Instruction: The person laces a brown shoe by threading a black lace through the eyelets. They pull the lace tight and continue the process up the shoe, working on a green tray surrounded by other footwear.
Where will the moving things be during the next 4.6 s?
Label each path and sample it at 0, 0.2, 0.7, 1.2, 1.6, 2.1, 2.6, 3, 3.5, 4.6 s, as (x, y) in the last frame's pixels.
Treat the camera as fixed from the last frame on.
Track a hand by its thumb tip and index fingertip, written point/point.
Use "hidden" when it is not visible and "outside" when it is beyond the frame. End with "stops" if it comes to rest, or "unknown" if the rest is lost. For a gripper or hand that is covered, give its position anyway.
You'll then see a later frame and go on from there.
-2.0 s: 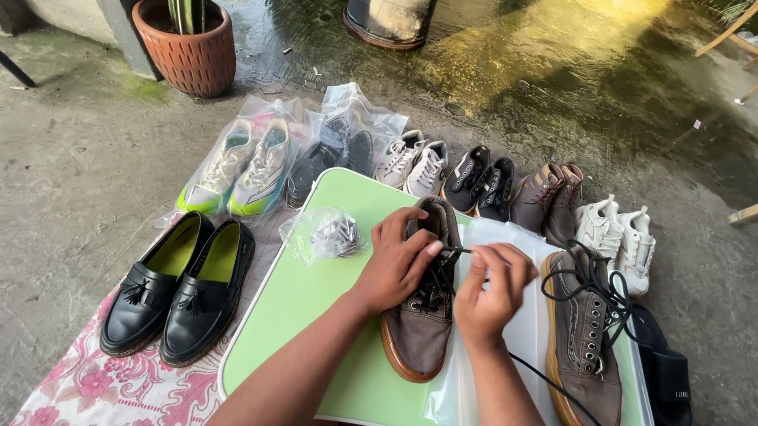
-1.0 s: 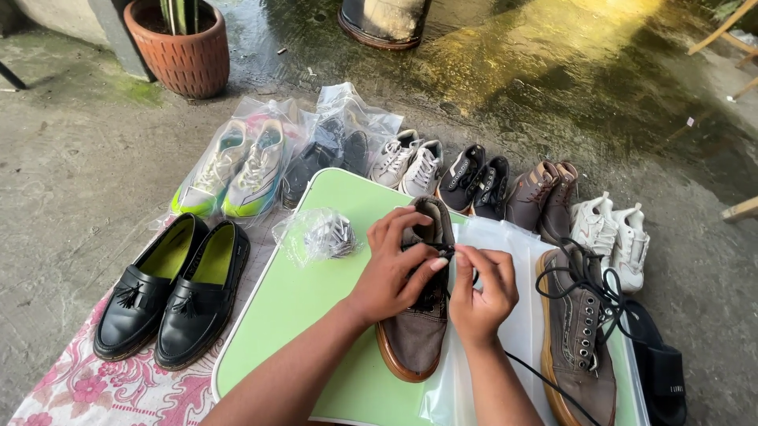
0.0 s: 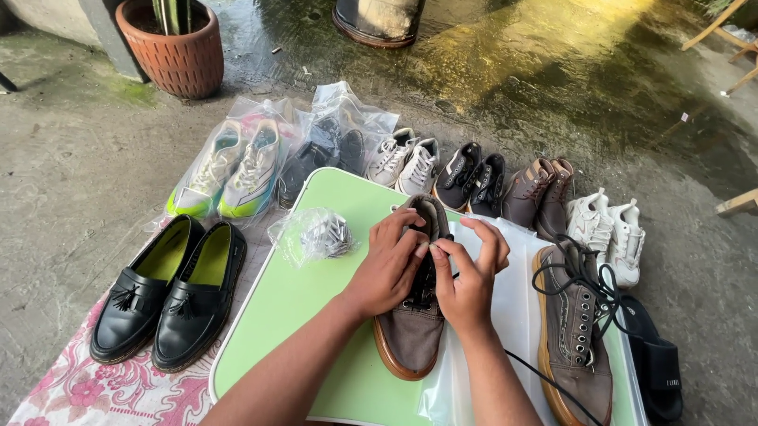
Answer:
left hand: (426, 249)/(424, 250) (427, 250)/(426, 249) (416, 249)/(427, 244) (413, 253)/(424, 242) (424, 257)/(430, 246) (417, 244)/(420, 244) (416, 246)/(423, 234) (403, 234)/(416, 235) (366, 234)/(412, 244) (357, 262)/(430, 244)
right hand: (439, 246)/(439, 247) (482, 247)/(480, 246) (448, 243)/(449, 250) (430, 253)/(439, 236) (444, 269)/(445, 251) (429, 259)/(440, 257) (426, 253)/(440, 260) (462, 249)/(466, 245) (477, 236)/(483, 231) (496, 306)/(490, 292)

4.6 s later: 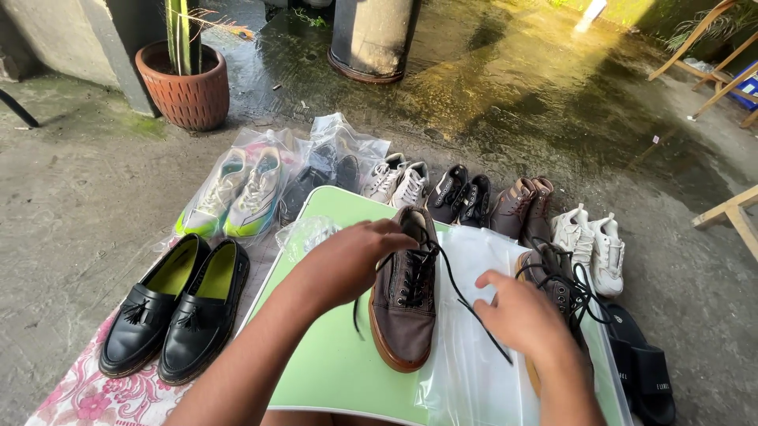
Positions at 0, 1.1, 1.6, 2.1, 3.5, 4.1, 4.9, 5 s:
black shoelace: (425, 260) (418, 275) (427, 279) (428, 275) (420, 280) (411, 279) stops
left hand: (356, 259)/(419, 241) (408, 298)/(401, 309) (436, 286)/(428, 295) (435, 285)/(430, 286) (416, 275)/(403, 286) (412, 268)/(413, 278) (412, 267)/(404, 281) (412, 271)/(397, 283)
right hand: (481, 300)/(476, 289) (431, 308)/(438, 309) (438, 309)/(435, 312) (422, 316)/(427, 314) (555, 278)/(560, 265) (428, 268)/(428, 264) (420, 278)/(422, 264) (423, 278)/(418, 258)

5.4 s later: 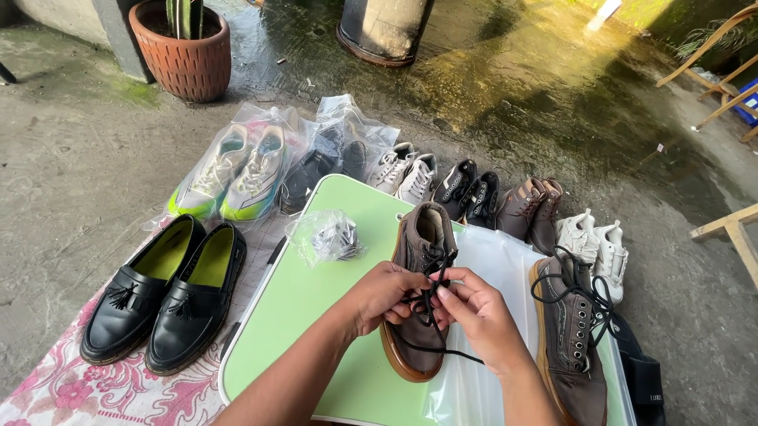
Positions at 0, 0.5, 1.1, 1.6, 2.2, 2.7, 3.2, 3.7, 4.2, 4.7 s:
black shoelace: (431, 288) (438, 284) (440, 275) (433, 263) (436, 262) (435, 263) (438, 270) (449, 270) stops
left hand: (429, 285)/(409, 293) (434, 273)/(435, 292) (423, 261)/(424, 268) (415, 234)/(392, 241) (433, 253)/(419, 243) (421, 256)/(397, 261) (417, 233)/(409, 242) (450, 267)/(441, 274) (448, 267)/(446, 270) (444, 259)/(447, 262)
right hand: (441, 292)/(432, 283) (492, 293)/(469, 288) (537, 289)/(529, 294) (567, 272)/(580, 289) (453, 259)/(463, 238) (458, 261)/(461, 253) (464, 268)/(469, 270) (457, 277)/(457, 283) (446, 284)/(448, 288) (448, 278)/(447, 273)

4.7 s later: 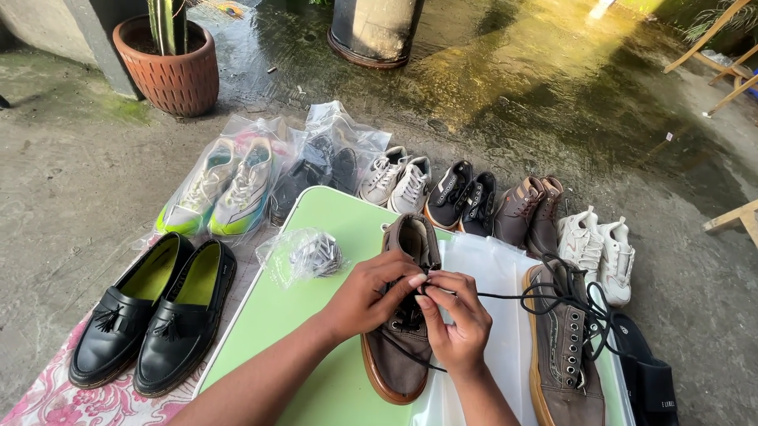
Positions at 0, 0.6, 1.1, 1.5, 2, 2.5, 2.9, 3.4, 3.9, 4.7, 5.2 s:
black shoelace: (420, 290) (426, 284) (422, 289) (423, 282) (425, 280) (424, 280) (425, 278) (421, 283) (420, 285) (416, 275) (422, 284)
left hand: (418, 278)/(423, 280) (422, 282)/(423, 277) (421, 278)/(421, 275) (421, 279)/(424, 273) (417, 281)/(427, 269) (425, 290)/(429, 275) (422, 278)/(423, 274) (417, 277)/(417, 272) (418, 280)/(418, 277) (416, 268)/(412, 269) (419, 289)/(422, 281)
right hand: (425, 297)/(425, 291) (437, 291)/(435, 281) (428, 287)/(430, 281) (432, 286)/(437, 276) (427, 286)/(417, 280) (424, 286)/(430, 279) (422, 288)/(435, 274) (432, 285)/(431, 279) (433, 285)/(429, 280) (416, 294)/(418, 287) (428, 286)/(427, 292)

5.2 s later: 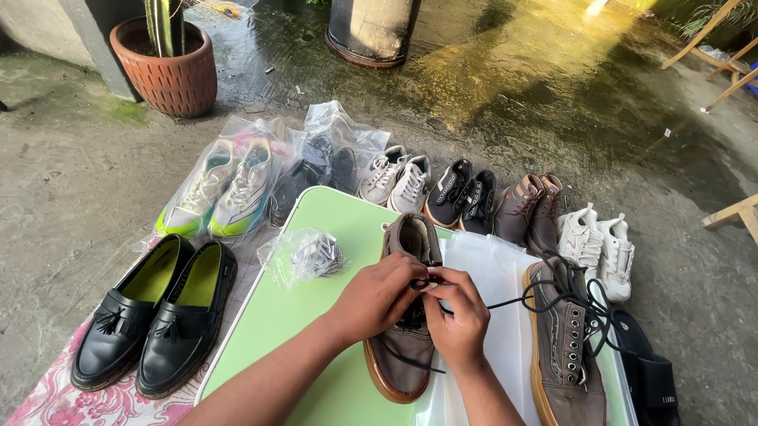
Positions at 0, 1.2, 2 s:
left hand: (420, 288)/(423, 279) (413, 295)/(425, 283) (412, 273)/(406, 264)
right hand: (429, 284)/(428, 290) (434, 286)/(430, 272) (442, 276)/(444, 277)

